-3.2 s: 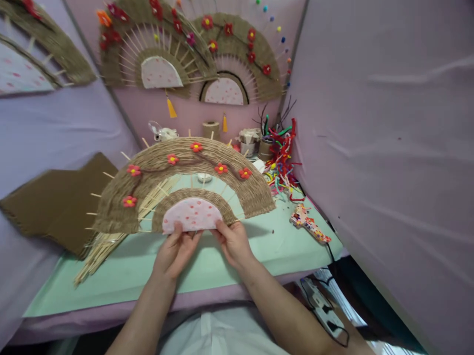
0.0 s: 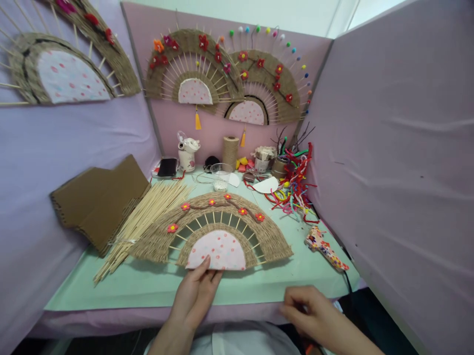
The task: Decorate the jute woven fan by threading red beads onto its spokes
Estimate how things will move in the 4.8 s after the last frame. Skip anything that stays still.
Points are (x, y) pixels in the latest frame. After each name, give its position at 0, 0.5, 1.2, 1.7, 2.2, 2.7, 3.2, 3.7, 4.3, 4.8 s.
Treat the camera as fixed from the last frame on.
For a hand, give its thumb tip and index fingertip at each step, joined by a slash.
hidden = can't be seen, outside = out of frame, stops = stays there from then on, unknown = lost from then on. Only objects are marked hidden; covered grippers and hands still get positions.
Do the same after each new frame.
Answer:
jute woven fan with red flowers: (213, 233) (217, 235) (223, 242) (219, 235) (216, 229) (218, 231) (222, 234) stops
left hand: (211, 258)/(208, 246) (206, 250)/(205, 244) (202, 243)/(202, 250) (202, 245)/(206, 243) (202, 247)/(208, 243) (202, 247)/(209, 242) (210, 264)/(221, 259) (200, 269)/(194, 264) (213, 273)/(213, 269) (232, 269)/(229, 279)
right hand: (280, 303)/(295, 320) (248, 268)/(245, 276) unknown

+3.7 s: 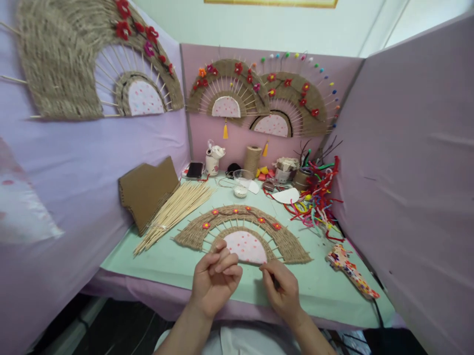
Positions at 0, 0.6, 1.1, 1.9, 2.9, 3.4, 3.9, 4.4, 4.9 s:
left hand: (221, 255)/(215, 251) (231, 261)/(230, 259) (248, 262)/(244, 272) (254, 281)/(258, 285) (255, 281)/(259, 286) (256, 285)/(260, 289) (255, 285)/(260, 288) (254, 285)/(258, 285) (251, 286)/(257, 281)
right hand: (265, 270)/(260, 273) (276, 257)/(270, 270) (273, 254)/(276, 278) (243, 188)/(243, 186) (252, 189)/(253, 192) (247, 185)/(249, 185) (245, 189)/(247, 186) stops

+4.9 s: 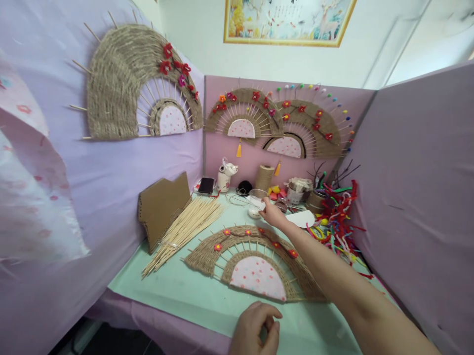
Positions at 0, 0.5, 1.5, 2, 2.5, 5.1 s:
clear plastic cup of white beads: (256, 204) (256, 204) (257, 205) (258, 203) (259, 205) (258, 222)
left hand: (270, 327)/(278, 321) (270, 326)/(278, 320) (307, 292)/(317, 285) (295, 260)/(298, 259) (263, 224)/(241, 202) (263, 234)/(252, 210)
right hand: (261, 212)/(260, 203) (261, 210)/(262, 203) (258, 200)/(262, 200) (254, 208)/(272, 192) (253, 214)/(278, 195) (259, 213)/(252, 212)

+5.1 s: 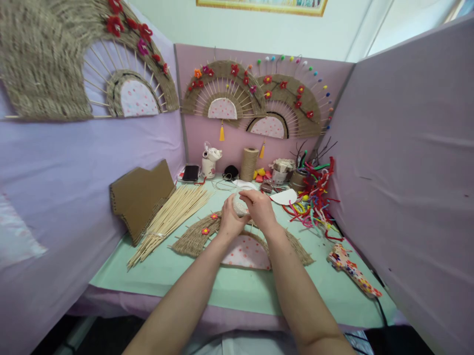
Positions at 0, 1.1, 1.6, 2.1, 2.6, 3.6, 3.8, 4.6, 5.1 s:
clear plastic cup of white beads: (241, 203) (242, 204) (242, 203) (240, 202) (238, 198) (235, 194) (237, 190) (236, 181) (237, 182)
left hand: (248, 214)/(237, 193) (253, 214)/(236, 194) (253, 213)/(236, 194) (248, 213)/(234, 193) (249, 206)/(224, 187) unknown
right hand: (243, 195)/(236, 195) (257, 189)/(255, 185) (258, 193)/(255, 185) (251, 202)/(238, 192) (255, 195)/(258, 182) (228, 208)/(253, 178) (232, 199)/(256, 176) (228, 186)/(239, 174) (265, 225)/(268, 211)

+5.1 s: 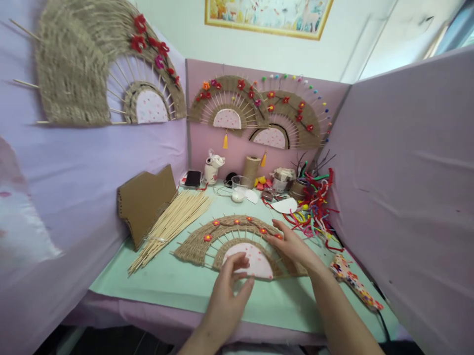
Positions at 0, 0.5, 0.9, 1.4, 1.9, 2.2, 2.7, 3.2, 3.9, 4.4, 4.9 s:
jute woven fan with red flowers: (241, 244) (241, 244) (241, 244) (241, 244) (245, 241) (246, 237) (246, 239) (245, 235) (244, 229) (245, 227) (261, 214)
left hand: (250, 276)/(246, 256) (237, 297)/(233, 281) (229, 290)/(228, 273) (227, 290)/(231, 273) (229, 285)/(231, 270) (239, 270)/(238, 262) (244, 253)/(244, 245) (241, 254)/(241, 249) (239, 253)/(237, 240) (242, 254)/(235, 240) (239, 253)/(234, 246)
right hand: (267, 234)/(270, 220) (257, 285)/(258, 244) (255, 279)/(255, 245) (256, 274)/(254, 246) (259, 273)/(258, 244) (269, 264)/(257, 246) (269, 267)/(258, 249) (264, 291)/(258, 280) (273, 264)/(267, 262) (269, 255)/(267, 250) (278, 244)/(276, 237)

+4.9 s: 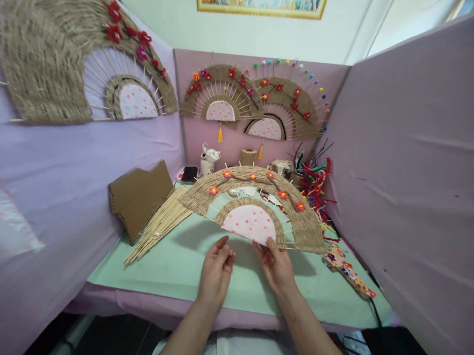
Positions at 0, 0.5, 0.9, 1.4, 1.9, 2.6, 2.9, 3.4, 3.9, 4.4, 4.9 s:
jute woven fan with red flowers: (252, 206) (248, 208) (245, 208) (227, 189) (220, 191) (219, 192) (221, 193) (222, 195) (228, 200) (240, 233) (239, 238)
left hand: (229, 245)/(225, 238) (223, 228)/(218, 216) (221, 229)/(216, 217) (204, 216)/(200, 205) (200, 218)/(197, 207) (200, 219)/(198, 209) (201, 219)/(198, 209) (202, 220)/(200, 209) (210, 223)/(208, 210) (226, 246)/(226, 238) (225, 261)/(224, 258)
right hand: (268, 236)/(267, 228) (261, 242)/(261, 232) (256, 245)/(257, 232) (265, 240)/(263, 242) (227, 338)/(224, 272) (247, 354)/(231, 308) outside/(286, 329) (241, 243)/(242, 239) (247, 231)/(248, 225) (258, 260)/(255, 259) (245, 293)/(240, 292)

